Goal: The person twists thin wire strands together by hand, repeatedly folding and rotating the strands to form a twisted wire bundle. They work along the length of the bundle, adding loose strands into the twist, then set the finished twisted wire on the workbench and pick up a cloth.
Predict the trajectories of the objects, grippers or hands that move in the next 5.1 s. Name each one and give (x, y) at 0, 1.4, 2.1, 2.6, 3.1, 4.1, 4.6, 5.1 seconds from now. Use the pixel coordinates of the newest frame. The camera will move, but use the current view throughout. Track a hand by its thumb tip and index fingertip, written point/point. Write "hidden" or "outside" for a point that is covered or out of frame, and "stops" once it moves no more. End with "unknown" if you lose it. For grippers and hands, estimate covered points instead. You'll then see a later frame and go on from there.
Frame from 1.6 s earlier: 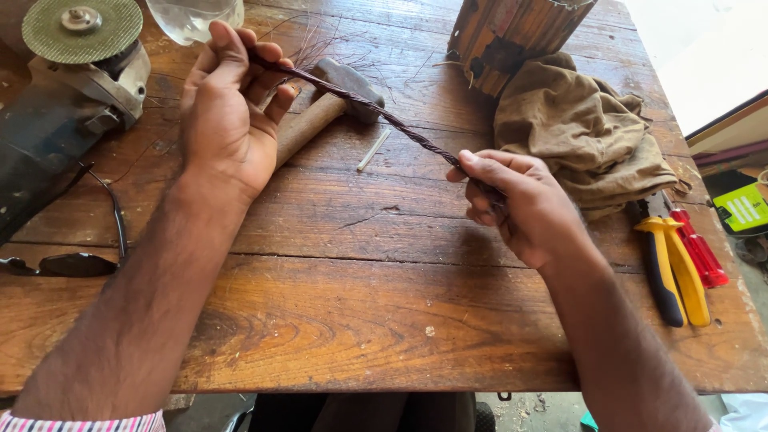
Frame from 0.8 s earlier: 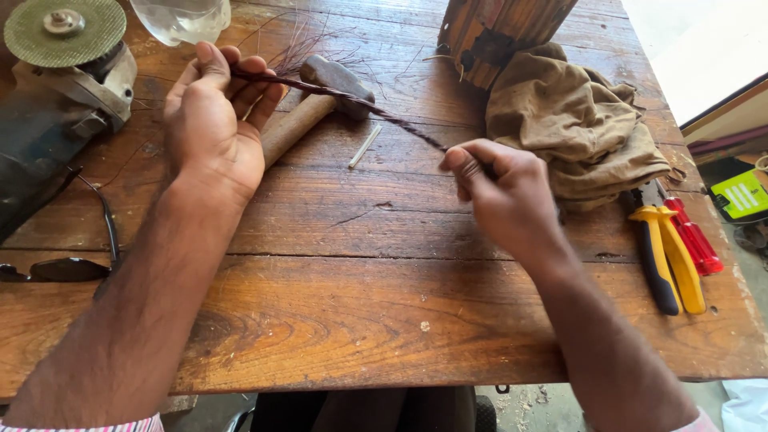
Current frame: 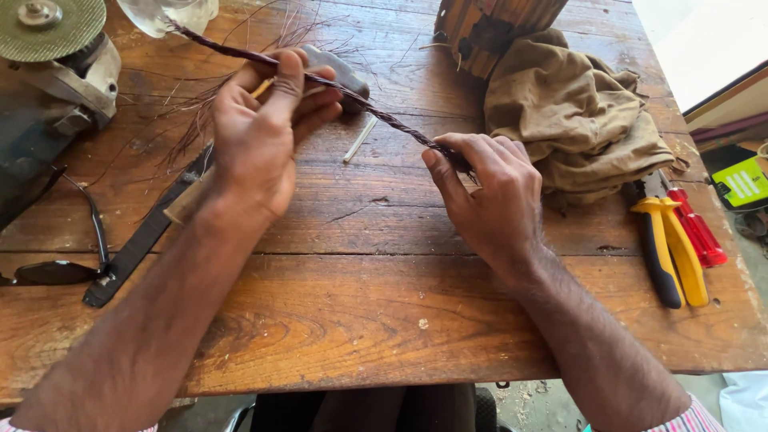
twisted dark copper wire bundle: (334, 86) (357, 82) (469, 74) (460, 82) (463, 70) (457, 82) (455, 79) (459, 89)
left hand: (289, 56)/(307, 63) (587, 322)/(571, 314) (550, 285)/(538, 288) (240, 58)/(233, 49) (244, 29)/(227, 17) (246, 23)/(235, 7) unknown
right hand: (428, 153)/(442, 144) (443, 136)/(453, 129) (488, 108)/(492, 96) (450, 137)/(443, 127) (431, 126)/(445, 117) (424, 134)/(442, 126) (425, 134)/(442, 125) (429, 132)/(450, 119)

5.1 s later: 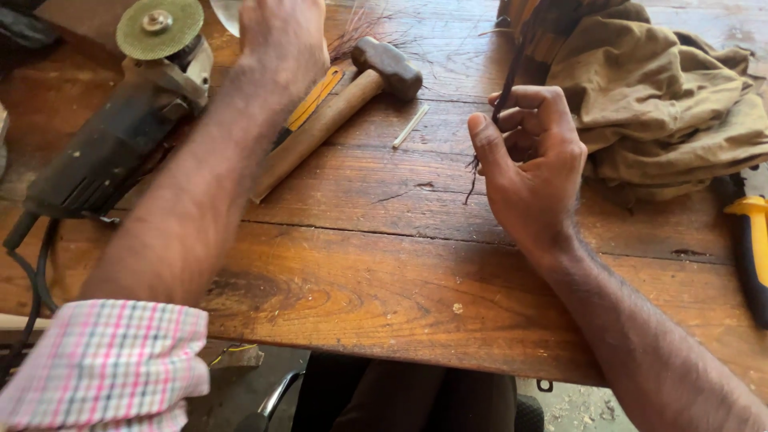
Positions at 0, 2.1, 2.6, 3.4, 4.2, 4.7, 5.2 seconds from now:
twisted dark copper wire bundle: (512, 72) (555, 49) (530, 63) (435, 103) stops
bunch of thin loose copper wire strands: hidden (352, 37) (407, 91) (453, 167) (462, 167) stops
left hand: (308, 21)/(297, 0) outside (395, 83)/(415, 100) (450, 156)/(468, 170) stops
right hand: (477, 117)/(501, 104) (509, 102)/(540, 79) (501, 131)/(522, 142) (497, 117)/(499, 117) (536, 96)/(539, 76) (526, 102)/(525, 90) (528, 100)/(543, 73)

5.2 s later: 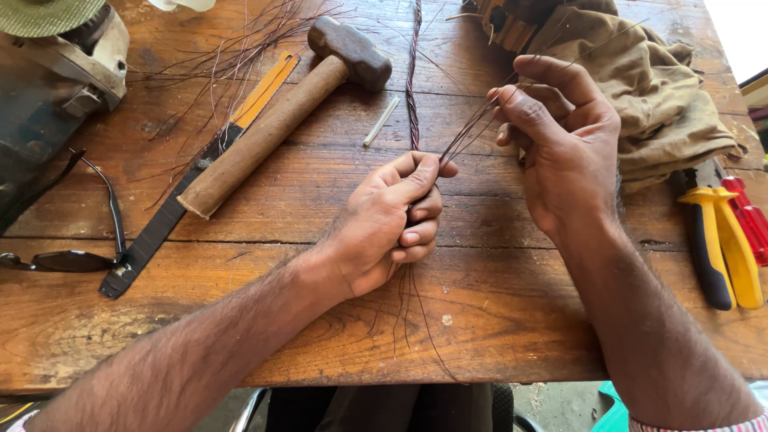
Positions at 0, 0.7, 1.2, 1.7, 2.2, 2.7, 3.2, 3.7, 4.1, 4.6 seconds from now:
bunch of thin loose copper wire strands: (439, 163) (439, 159) (441, 159) (441, 159) (440, 160) (436, 161) (429, 150) (444, 168) (448, 174) (470, 191)
left hand: (429, 159)/(450, 174) (428, 154)/(456, 172) (430, 160)/(457, 176) (428, 158)/(453, 177) (427, 156)/(456, 179) (425, 154)/(459, 181) (417, 150)/(452, 172) (433, 159)/(458, 189) (442, 167)/(468, 197) (459, 166)/(486, 191)
right hand: (510, 96)/(522, 66) (509, 97)/(539, 50) (540, 82)/(600, 26) (588, 69)/(646, 24) (617, 57)/(617, 40) (550, 70)/(526, 76) (558, 73)/(563, 76) (487, 108)/(445, 105) (491, 112)/(456, 94) (495, 112)/(466, 110)

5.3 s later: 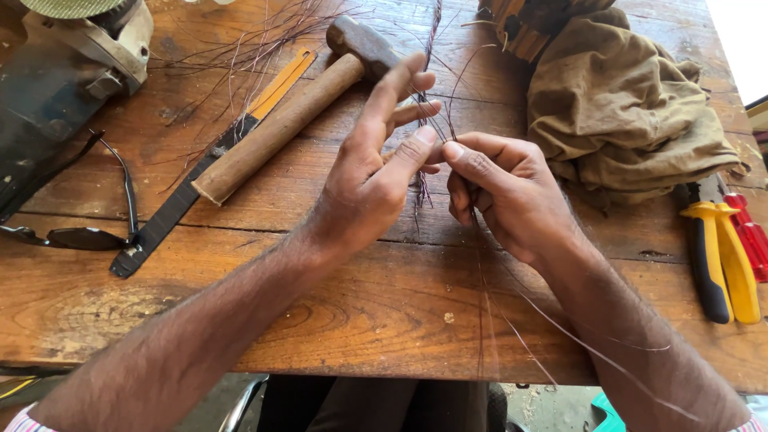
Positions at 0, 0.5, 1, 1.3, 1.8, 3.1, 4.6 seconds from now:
left hand: (425, 134)/(414, 58) (440, 154)/(392, 54) (450, 172)/(425, 80) (435, 153)/(391, 50) (433, 137)/(412, 47) (391, 85)/(378, 68) (404, 113)/(435, 127)

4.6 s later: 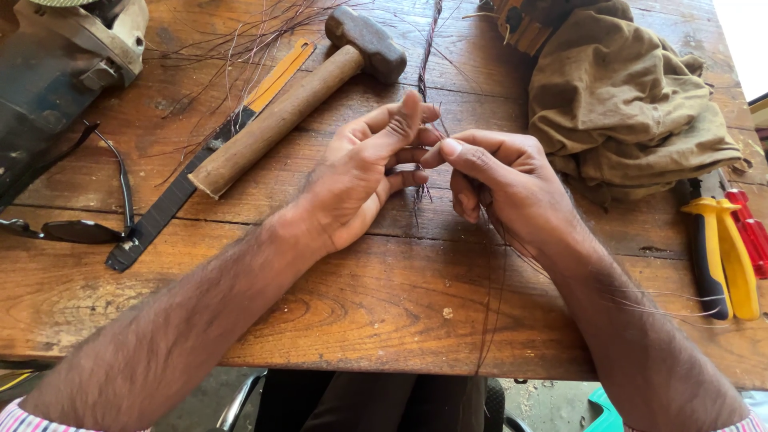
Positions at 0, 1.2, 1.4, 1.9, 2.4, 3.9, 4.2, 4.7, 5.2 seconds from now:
twisted dark copper wire bundle: (422, 84) (422, 84) (422, 84) (422, 84) (422, 84) (420, 83) (447, 113) (478, 160) (480, 164)
bunch of thin loose copper wire strands: (491, 221) (407, 142) (391, 130) (366, 120) (358, 102) (505, 139) (503, 160) (508, 173) hidden
left hand: (404, 106)/(435, 121) (303, 21)/(320, 36) (272, 22)/(274, 25) outside/(216, 8) outside/(268, 7) (427, 90)/(409, 88) (461, 138)/(450, 135) (486, 193)/(459, 183) (439, 88)/(427, 90)
right hand: (455, 146)/(428, 160) (433, 165)/(407, 183) (433, 168)/(411, 188) (450, 183)/(423, 199) (645, 177)/(483, 128) (508, 101)/(487, 101) (511, 103)/(489, 103) (511, 104)/(487, 105) (479, 123)/(455, 129)

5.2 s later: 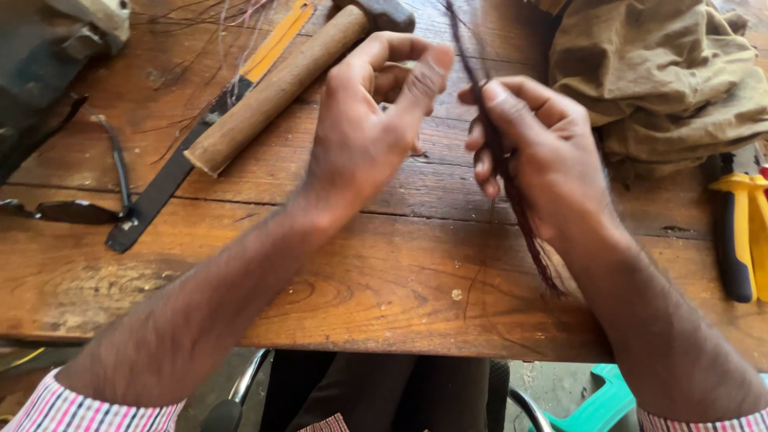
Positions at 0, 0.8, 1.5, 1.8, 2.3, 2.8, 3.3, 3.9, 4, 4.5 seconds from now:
twisted dark copper wire bundle: (494, 138) (474, 140) (461, 145) (450, 153) (460, 159) (491, 157) (475, 151) (431, 142) (418, 140) (432, 154)
bunch of thin loose copper wire strands: hidden hidden hidden hidden hidden hidden hidden (419, 111) (412, 112) (431, 127)
left hand: (452, 53)/(438, 55) (396, 30)/(424, 45) (393, 29)/(399, 36) (393, 38)/(420, 42) (385, 17)/(403, 71) (374, 32)/(407, 42) (385, 6)/(415, 36) outside/(313, 5) outside outside/(370, 18)
right hand: (495, 92)/(468, 100) (479, 108)/(449, 133) (456, 121)/(432, 135) (447, 132)/(420, 143) (442, 133)/(429, 138) (478, 105)/(459, 117) (481, 114)/(447, 147) (430, 174)/(430, 100) (438, 180)/(439, 109) (451, 163)/(434, 154)

